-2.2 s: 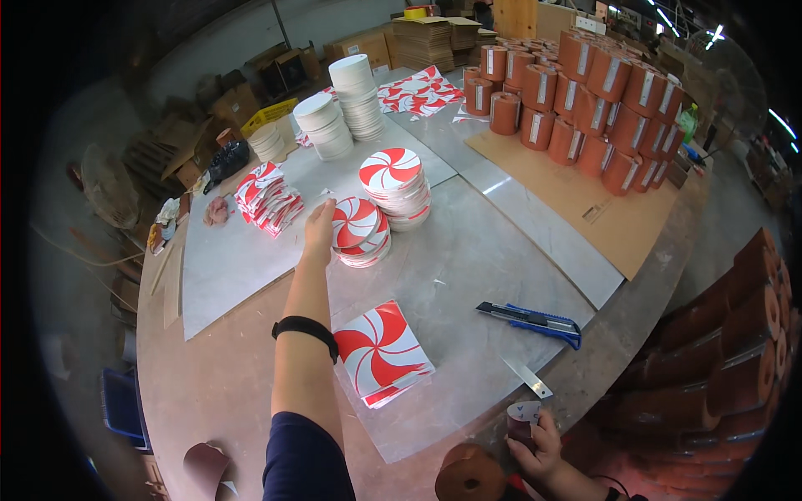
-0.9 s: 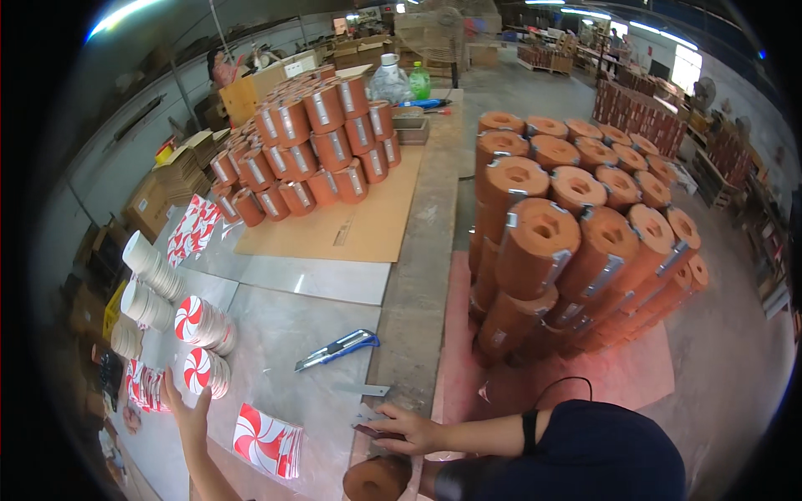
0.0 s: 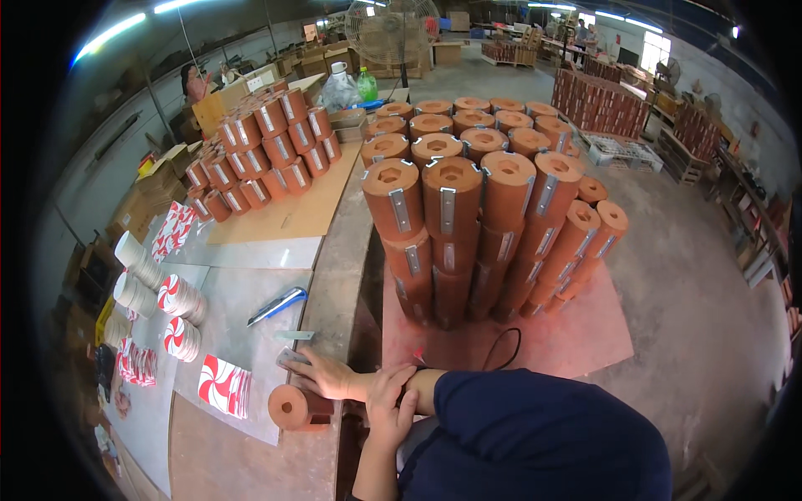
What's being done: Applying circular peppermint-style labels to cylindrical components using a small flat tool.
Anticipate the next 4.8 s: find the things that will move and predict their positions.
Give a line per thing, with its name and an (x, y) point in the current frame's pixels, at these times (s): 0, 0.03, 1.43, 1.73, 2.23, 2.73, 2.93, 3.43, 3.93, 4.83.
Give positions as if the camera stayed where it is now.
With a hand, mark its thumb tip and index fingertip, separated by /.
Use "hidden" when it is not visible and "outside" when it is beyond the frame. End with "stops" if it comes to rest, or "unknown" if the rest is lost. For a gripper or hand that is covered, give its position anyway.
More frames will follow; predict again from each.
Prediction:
left hand: (419, 389)/(412, 369) (419, 390)/(411, 369) (408, 392)/(401, 377) stops

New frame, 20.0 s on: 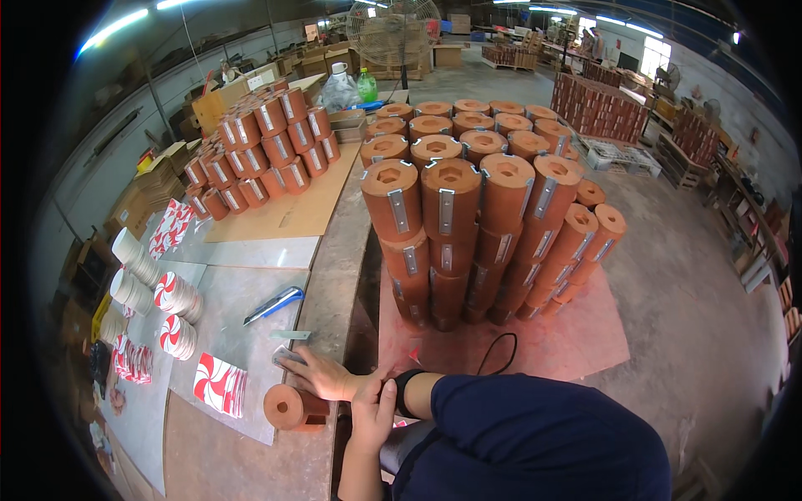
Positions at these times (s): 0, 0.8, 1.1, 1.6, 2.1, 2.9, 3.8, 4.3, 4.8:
left hand: (392, 382)/(391, 368) (372, 368)/(379, 367) stops

